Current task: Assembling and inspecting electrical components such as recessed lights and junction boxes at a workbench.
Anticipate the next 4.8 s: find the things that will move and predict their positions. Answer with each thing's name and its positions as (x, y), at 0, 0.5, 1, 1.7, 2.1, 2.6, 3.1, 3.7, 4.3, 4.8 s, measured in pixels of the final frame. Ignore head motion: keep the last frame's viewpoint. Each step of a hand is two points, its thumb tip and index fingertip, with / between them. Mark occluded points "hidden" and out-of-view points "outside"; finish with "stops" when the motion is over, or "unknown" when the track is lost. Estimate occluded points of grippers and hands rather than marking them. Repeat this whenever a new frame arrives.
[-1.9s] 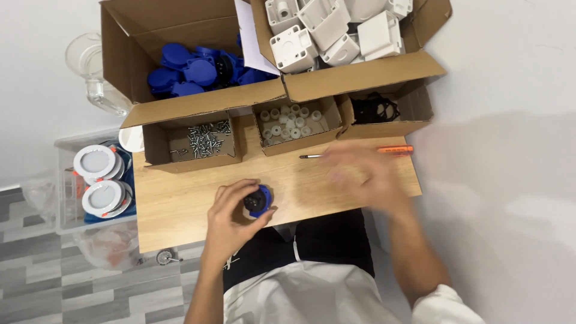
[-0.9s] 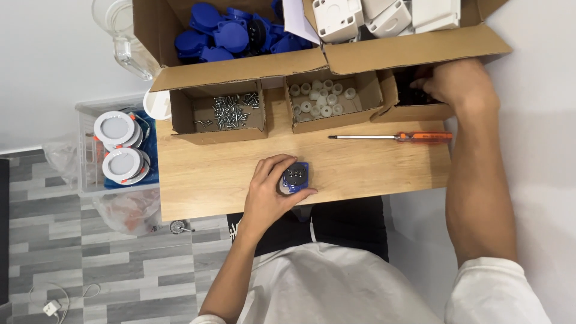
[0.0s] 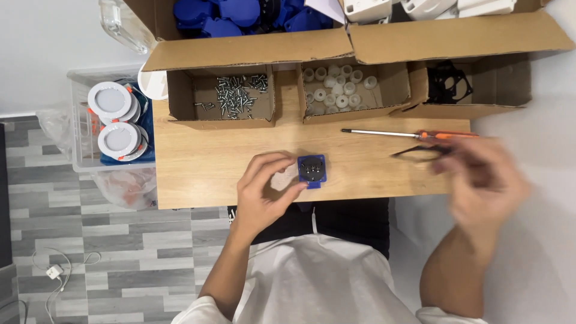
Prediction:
black rubber gasket: (421, 154) (314, 189) (314, 188) (314, 166) (314, 166) (313, 164) (313, 167) (313, 169) (310, 170) (316, 173)
left hand: (306, 183)/(294, 159) (308, 194)/(307, 185) (304, 192)/(308, 197) (307, 174)/(309, 170) (306, 174)/(308, 171) (306, 177)/(306, 171) (303, 179)/(304, 178) (301, 180)/(307, 178) (309, 184)/(302, 178) (310, 183)/(306, 154)
right hand: (448, 154)/(455, 142) (326, 194)/(325, 179) (329, 189)/(325, 191) (330, 165)/(323, 164) (330, 165)/(323, 164) (327, 167)/(322, 163) (330, 172)/(323, 175) (334, 174)/(318, 176) (330, 173)/(320, 166) (329, 164)/(325, 157)

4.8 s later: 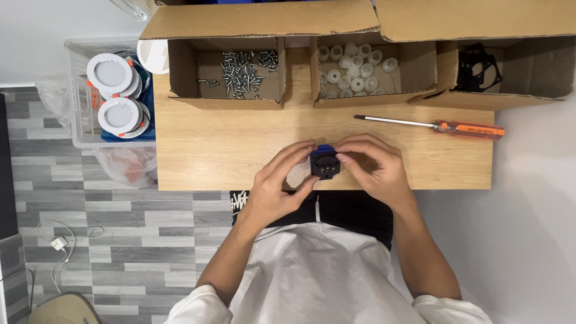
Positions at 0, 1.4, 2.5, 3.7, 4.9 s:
blue socket with flip lid and black core: (325, 162) (329, 160) (327, 163) (297, 157) (293, 159)
black rubber gasket: (325, 165) (329, 160) (327, 162) (298, 157) (291, 156)
white plastic junction box housing: hidden outside outside (434, 99) (332, 159)
left hand: (318, 175)/(315, 144) (321, 182)/(325, 140) (327, 184)/(329, 136) (312, 182)/(291, 136) (297, 183)/(278, 140)
right hand: (339, 155)/(335, 149) (345, 148)/(340, 138) (340, 152)/(333, 144) (403, 128)/(442, 119) (325, 179)/(345, 127)

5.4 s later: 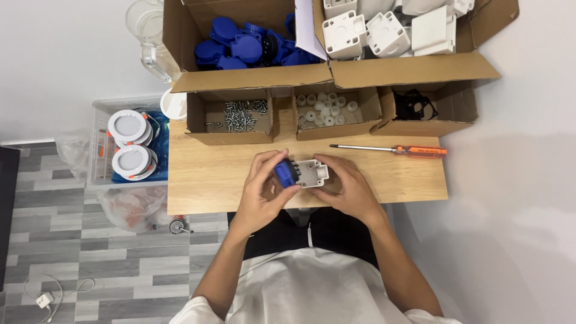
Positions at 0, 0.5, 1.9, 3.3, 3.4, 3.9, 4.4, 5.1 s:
blue socket with flip lid and black core: (287, 174) (309, 171) (310, 173) (311, 175) stops
left hand: (297, 188)/(285, 151) (315, 186)/(312, 155) (320, 183)/(316, 159) (320, 188)/(321, 162) (320, 195)/(321, 163) stops
right hand: (313, 193)/(315, 156) (312, 191)/(316, 156) (311, 193)/(315, 156) (317, 131)/(314, 120) (311, 120)/(315, 114) (323, 114)/(329, 97) (327, 117)/(330, 102) (322, 122)/(329, 108)

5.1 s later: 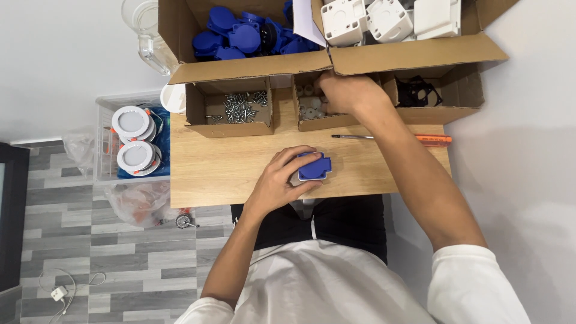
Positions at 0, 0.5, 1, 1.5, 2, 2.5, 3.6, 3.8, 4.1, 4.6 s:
blue socket with flip lid and black core: (314, 167) (314, 166) (314, 167) (309, 163) (310, 167) (310, 170) (310, 180) (312, 179) (314, 182) (307, 180)
small white cable plug: hidden (313, 97) (333, 119) (340, 164) (332, 166) (332, 168) (329, 165) hidden hidden hidden
left hand: (320, 184)/(321, 155) (320, 183)/(321, 154) (321, 184)/(318, 150) (319, 181)/(306, 146) (319, 183)/(306, 150) (320, 185)/(308, 153) (319, 186)/(306, 161) (320, 184)/(309, 161) (323, 187)/(312, 162) (319, 187)/(304, 160)
right hand: (324, 112)/(330, 98) (317, 107)/(315, 96) (329, 129)/(325, 116) (342, 171)/(339, 157) (335, 172)/(329, 160) (332, 172)/(329, 165) (331, 166)/(330, 167) (330, 161)/(328, 169) (330, 158)/(336, 174) (331, 169)/(328, 171)

